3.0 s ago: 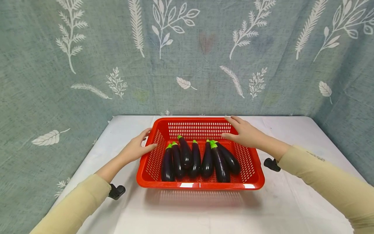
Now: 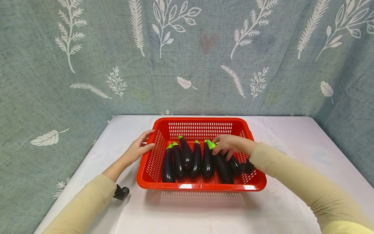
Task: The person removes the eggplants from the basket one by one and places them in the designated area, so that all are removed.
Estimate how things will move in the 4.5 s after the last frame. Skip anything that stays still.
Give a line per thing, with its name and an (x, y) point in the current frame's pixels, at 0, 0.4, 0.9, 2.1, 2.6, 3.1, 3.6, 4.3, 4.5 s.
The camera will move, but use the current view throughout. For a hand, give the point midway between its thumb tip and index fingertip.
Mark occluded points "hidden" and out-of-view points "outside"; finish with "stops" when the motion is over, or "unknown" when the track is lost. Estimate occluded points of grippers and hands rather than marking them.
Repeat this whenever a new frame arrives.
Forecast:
dark purple eggplant: (221, 164) (220, 164) (216, 157) (227, 125) (248, 124) (266, 130) (271, 138) (270, 148) (270, 150)
right hand: (206, 150) (206, 154) (204, 143) (222, 109) (242, 107) (263, 115) (264, 124) (263, 133) (263, 136)

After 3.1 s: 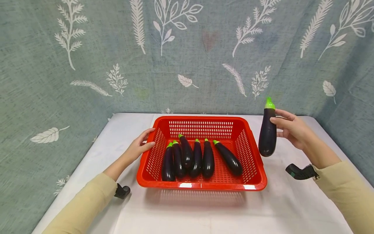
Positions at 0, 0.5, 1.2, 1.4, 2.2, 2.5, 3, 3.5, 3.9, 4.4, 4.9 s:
dark purple eggplant: (268, 130) (273, 138) (272, 147) (272, 150) (270, 160) (270, 161) (271, 160) (264, 160) stops
right hand: (264, 115) (266, 123) (264, 133) (264, 136) (262, 148) (260, 149) (260, 149) (264, 148) (265, 144) (262, 142) (256, 130)

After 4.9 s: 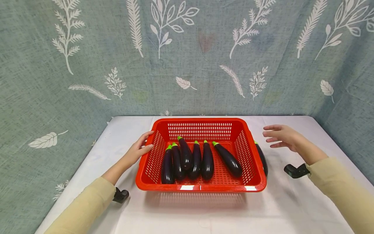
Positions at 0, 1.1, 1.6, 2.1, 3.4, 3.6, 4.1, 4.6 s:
dark purple eggplant: (229, 160) (229, 160) (229, 160) (229, 160) (227, 163) (227, 163) (225, 161) (222, 155)
right hand: (255, 131) (228, 119) (213, 121) (204, 133) (208, 150) (209, 151) (207, 146) (206, 140)

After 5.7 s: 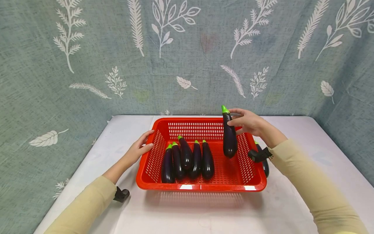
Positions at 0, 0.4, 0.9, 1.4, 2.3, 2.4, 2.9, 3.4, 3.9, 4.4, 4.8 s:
dark purple eggplant: (229, 134) (247, 130) (266, 129) (277, 135) (278, 155) (277, 158) (275, 162) stops
right hand: (220, 117) (240, 113) (259, 112) (268, 117) (268, 139) (267, 141) (262, 148) (261, 150) (262, 149) (263, 145) (265, 138)

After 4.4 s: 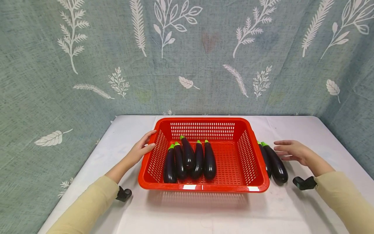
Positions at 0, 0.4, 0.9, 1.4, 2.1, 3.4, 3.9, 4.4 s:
right hand: (266, 145) (268, 138) (262, 125) (245, 116) (217, 119) (202, 138) (200, 143) (200, 148)

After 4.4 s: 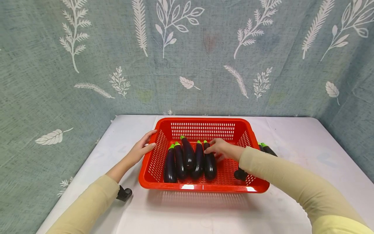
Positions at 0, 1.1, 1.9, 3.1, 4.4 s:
dark purple eggplant: (210, 161) (210, 155) (210, 143) (235, 131) (283, 139)
right hand: (200, 148) (201, 141) (203, 128) (230, 116) (275, 124)

